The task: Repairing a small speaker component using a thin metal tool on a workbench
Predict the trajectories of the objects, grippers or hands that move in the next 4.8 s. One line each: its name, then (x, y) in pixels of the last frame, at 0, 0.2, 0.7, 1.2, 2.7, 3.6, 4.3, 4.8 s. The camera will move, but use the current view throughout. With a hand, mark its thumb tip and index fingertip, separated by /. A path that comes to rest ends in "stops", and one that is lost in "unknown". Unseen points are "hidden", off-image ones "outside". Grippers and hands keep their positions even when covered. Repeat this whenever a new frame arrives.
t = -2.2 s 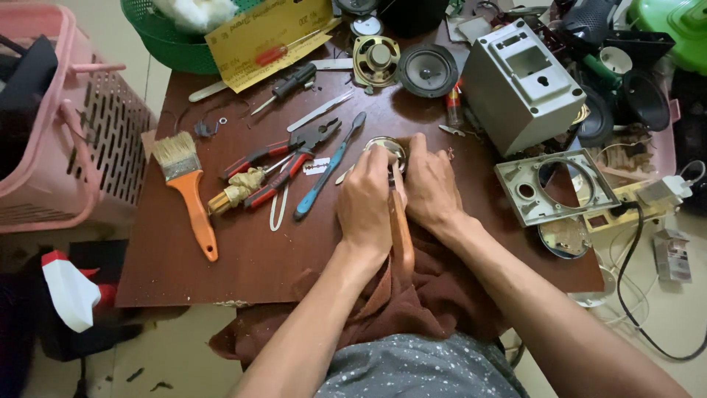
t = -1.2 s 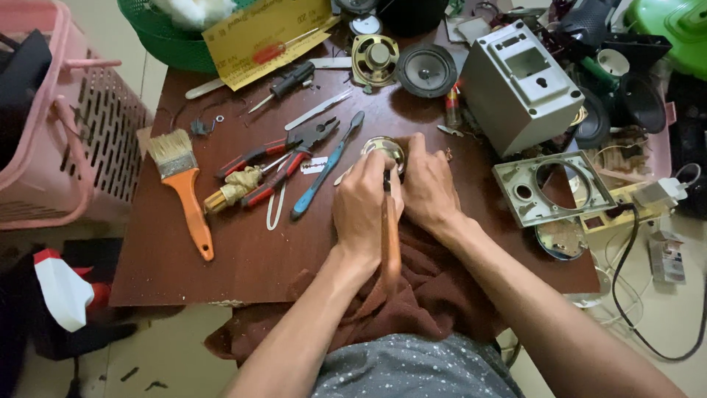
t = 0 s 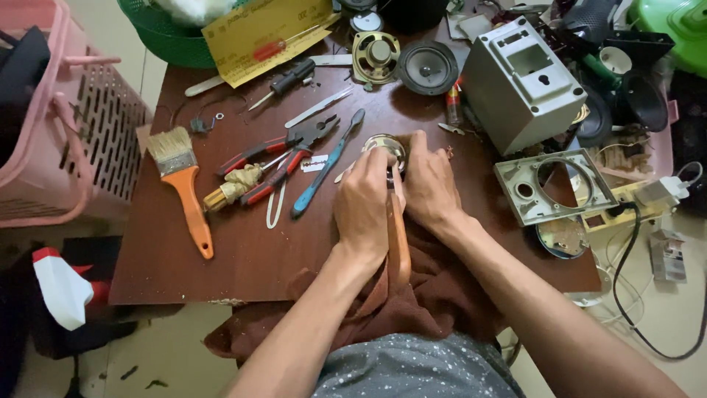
knife with wooden handle: (397, 224) (400, 219) (400, 219) (393, 215) (356, 209) (352, 187) (362, 204) (379, 202)
right hand: (394, 176)/(404, 145) (393, 176)/(405, 146) (393, 176)/(406, 145) (394, 173)/(406, 147) (383, 182)/(387, 133) stops

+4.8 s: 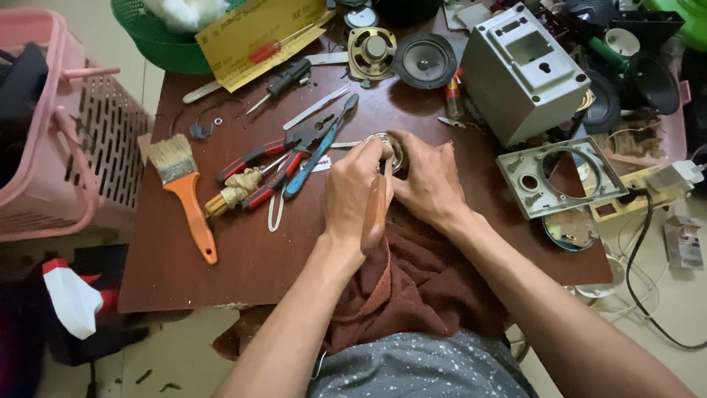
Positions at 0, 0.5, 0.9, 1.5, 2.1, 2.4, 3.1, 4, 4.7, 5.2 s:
knife with wooden handle: (377, 202) (387, 202) (343, 182) (400, 214) (406, 216) (361, 204) (366, 200) (296, 166) (348, 180) (325, 162)
small round metal speaker frame: (384, 153) (385, 151) (386, 151) (383, 149) (384, 149) (386, 148) (387, 146) (389, 133) stops
left hand: (385, 157)/(393, 158) (391, 165)/(395, 158) (390, 160)/(391, 157) (393, 166)/(399, 154) (395, 165)/(398, 156) (396, 160)/(396, 158) (387, 152)/(392, 149) (387, 156)/(381, 148) (391, 143)/(394, 140) (400, 145)/(398, 144)
right hand: (382, 176)/(388, 132) (380, 176)/(389, 132) (385, 165)/(390, 130) (384, 179)/(392, 131) (383, 179)/(392, 132) (385, 170)/(395, 128) (383, 168)/(397, 128) (395, 145)/(395, 152) (388, 161)/(403, 121) (390, 167)/(406, 127)

